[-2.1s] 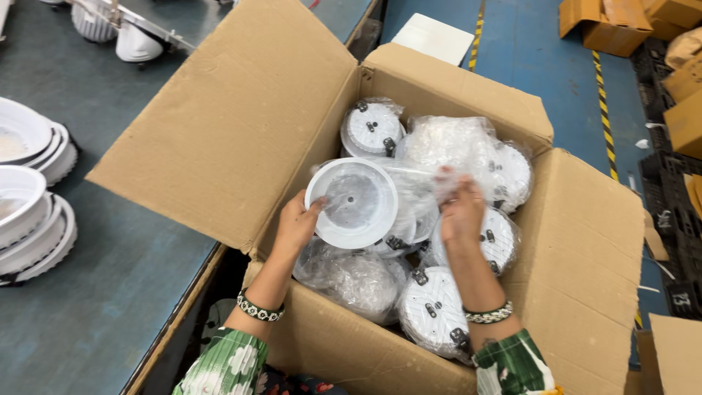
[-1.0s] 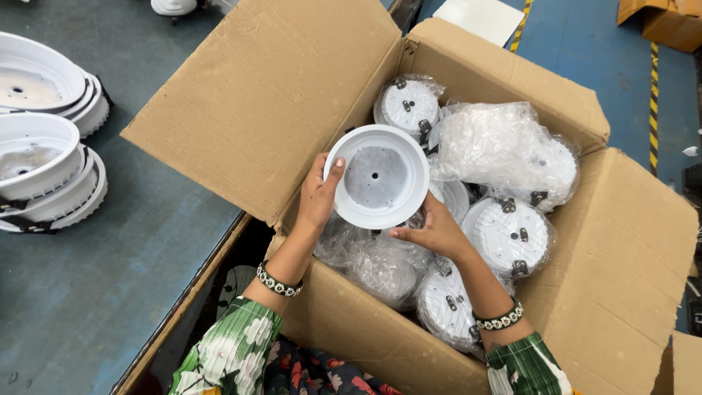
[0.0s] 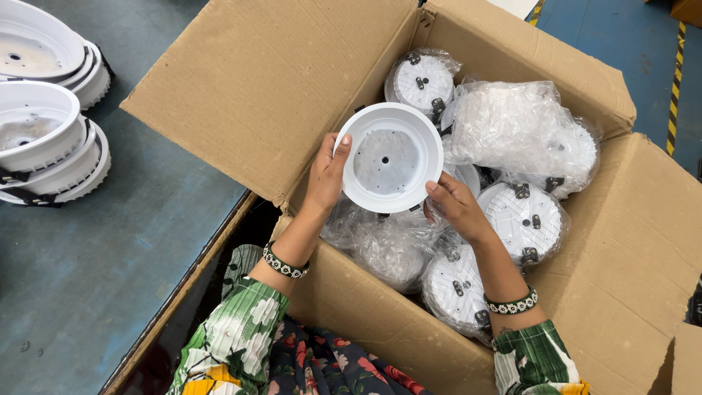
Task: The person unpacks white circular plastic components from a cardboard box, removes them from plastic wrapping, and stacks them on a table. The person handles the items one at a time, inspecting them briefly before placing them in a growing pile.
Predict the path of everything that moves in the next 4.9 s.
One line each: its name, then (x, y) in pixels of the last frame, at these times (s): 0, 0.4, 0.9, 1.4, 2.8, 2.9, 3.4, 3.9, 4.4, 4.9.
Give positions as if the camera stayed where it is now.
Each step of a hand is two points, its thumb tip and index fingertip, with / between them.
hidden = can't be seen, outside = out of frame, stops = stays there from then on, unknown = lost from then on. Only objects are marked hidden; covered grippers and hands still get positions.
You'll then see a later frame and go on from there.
white round plastic housing: (387, 158) (386, 157) (388, 160) (384, 164) (409, 158) (398, 166) (372, 186) (452, 132) (479, 125) (469, 123)
clear plastic bag: (400, 227) (400, 227) (400, 227) (400, 227) (400, 227) (400, 227) (400, 227) (394, 221) (412, 218) (408, 216)
left hand: (346, 137)/(353, 143) (343, 135)/(351, 140) (343, 140)/(352, 142) (338, 142)/(348, 141) (367, 156)/(359, 128) (358, 145)/(349, 121) (353, 142)/(349, 132) (392, 214)/(394, 184) (399, 227)/(405, 202) (399, 212)/(401, 193)
right hand: (430, 183)/(414, 180) (441, 171)/(414, 185) (425, 189)/(415, 183) (442, 176)/(414, 189) (440, 164)/(422, 163) (430, 169)/(419, 170) (400, 188)/(398, 189) (479, 159)/(446, 152) (485, 157)/(458, 152) (471, 150)/(451, 148)

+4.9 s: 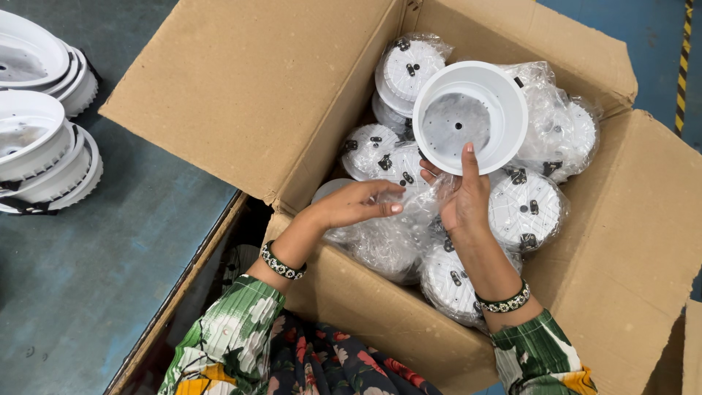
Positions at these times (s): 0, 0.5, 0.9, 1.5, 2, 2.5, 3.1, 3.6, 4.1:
white round plastic housing: (469, 118) (436, 132) (405, 137) (394, 207) (396, 212) (391, 213) (394, 213) (391, 205) (390, 202)
clear plastic bag: (408, 214) (379, 216) (379, 216) hidden hidden hidden hidden hidden hidden
left hand: (399, 210)/(402, 191) (400, 188)/(392, 179) (353, 139)/(349, 142) (387, 171)/(382, 161) (380, 178)/(388, 170) (385, 180)/(390, 173) (392, 181)/(398, 172) (386, 165)/(392, 161) (383, 161)/(389, 156)
right hand: (471, 146)/(451, 144) (419, 173)/(422, 153) (389, 211)/(397, 164) (419, 187)/(413, 174) (413, 186)/(408, 171) (410, 178)/(404, 167) (413, 175)/(406, 169) (418, 165)/(404, 162) (416, 161)/(403, 160)

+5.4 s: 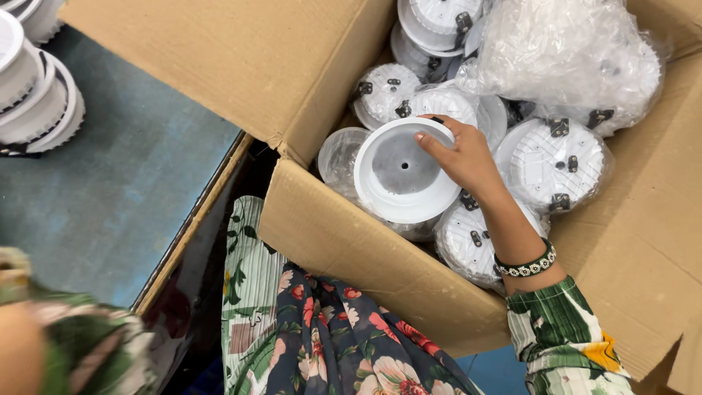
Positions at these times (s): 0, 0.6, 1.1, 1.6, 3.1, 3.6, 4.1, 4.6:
white round plastic housing: (407, 171) (407, 170) (407, 171) (410, 177) (415, 179) (529, 81) (519, 89) (488, 121)
clear plastic bag: hidden hidden hidden hidden hidden (396, 170) (399, 104) (400, 92)
right hand: (420, 138)/(419, 122) (417, 137)/(421, 120) (433, 130)/(431, 126) (428, 131)/(419, 123) (438, 134)/(425, 128) (580, 86)/(556, 67) (566, 101)/(548, 70) (534, 119)/(508, 88)

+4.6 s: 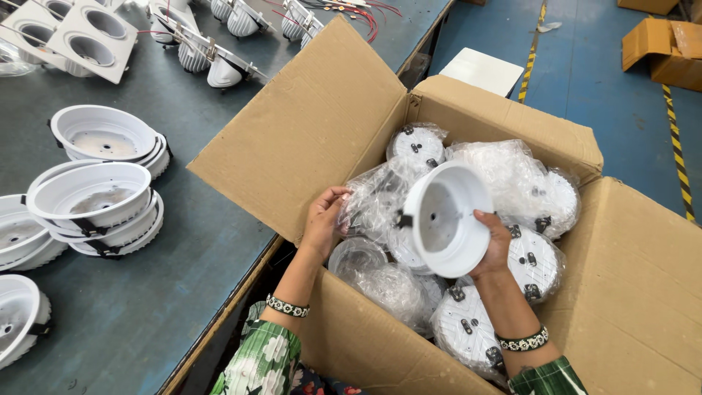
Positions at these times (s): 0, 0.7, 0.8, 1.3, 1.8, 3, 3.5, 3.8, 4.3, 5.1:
white round plastic housing: (448, 218) (460, 189) (423, 208) (408, 210) (456, 191) (388, 261) (396, 219) (372, 239) (389, 217) (415, 196)
clear plastic bag: (378, 200) (361, 248) (399, 210) (381, 209) (417, 196) (381, 256) (390, 215) (364, 232) (381, 197) (416, 203)
left hand: (344, 196)/(351, 193) (353, 187)/(360, 183) (365, 181)/(367, 173) (460, 248)/(430, 198) (382, 200)/(380, 195) (373, 206)/(367, 209) (383, 205)/(381, 201) (405, 221)/(399, 218) (402, 237)/(395, 233) (426, 269)/(424, 263)
right hand: (478, 214)/(459, 195) (486, 199)/(482, 192) (459, 207)/(459, 205) (440, 215)/(438, 212) (484, 204)/(487, 197) (398, 241)/(402, 229) (414, 233)/(422, 216) (396, 249)/(397, 226) (404, 241)/(403, 232) (425, 220)/(413, 219)

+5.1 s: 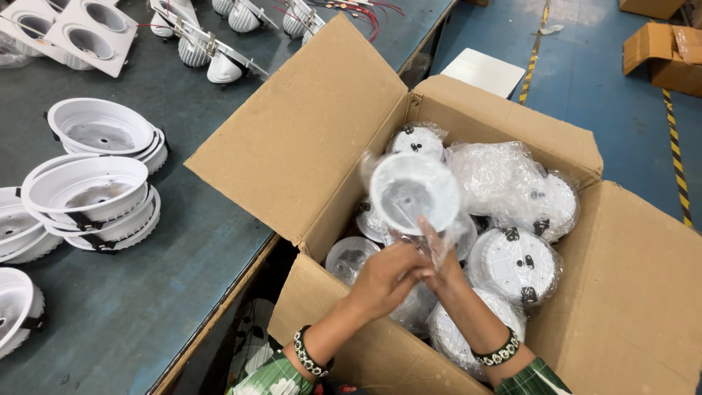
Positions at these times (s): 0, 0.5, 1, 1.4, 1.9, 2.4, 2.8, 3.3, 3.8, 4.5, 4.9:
white round plastic housing: (414, 194) (387, 231) (391, 226) (268, 223) outside hidden hidden hidden hidden outside outside
clear plastic bag: (414, 201) (385, 226) (393, 222) (283, 210) outside hidden hidden hidden hidden outside outside
white round housing in plastic wrap: (428, 226) (428, 226) (428, 226) (428, 226) (428, 226) (428, 226) (402, 242) (384, 218) (399, 192) (416, 213) (416, 213)
left hand: (422, 269)/(420, 262) (356, 208)/(362, 208) (393, 274)/(390, 223) (240, 297)/(226, 275) outside unknown
right hand: (423, 219)/(411, 218) (394, 273)/(416, 200) (396, 243)/(394, 207) (409, 215)/(402, 193) (400, 225)/(389, 209) (401, 258)/(405, 237) (426, 230)/(441, 216) (411, 220)/(405, 212) (451, 199)/(452, 192) (460, 189)/(452, 188) (451, 193)/(450, 192)

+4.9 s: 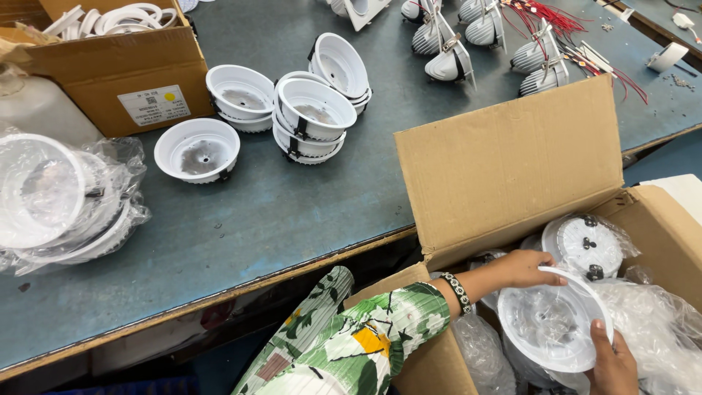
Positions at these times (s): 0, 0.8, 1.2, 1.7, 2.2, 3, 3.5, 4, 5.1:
white round housing in plastic wrap: (554, 319) (548, 319) (541, 323) (532, 327) (538, 327) (539, 320) (539, 318) (547, 314) (577, 324)
left hand: (568, 285)/(555, 270) (564, 288)/(548, 268) (556, 291)/(539, 269) (544, 296)/(525, 279) (549, 294)/(531, 274) (555, 293)/(535, 274) (555, 293)/(535, 275) (564, 281)/(545, 264) (578, 276)/(568, 273)
right hand: (597, 324)/(591, 320) (604, 322)/(589, 321) (593, 326)/(580, 323) (582, 330)/(566, 328) (584, 322)/(573, 321) (585, 294)/(575, 294) (590, 293)/(578, 292) (611, 327)/(590, 316) (670, 349)/(626, 319)

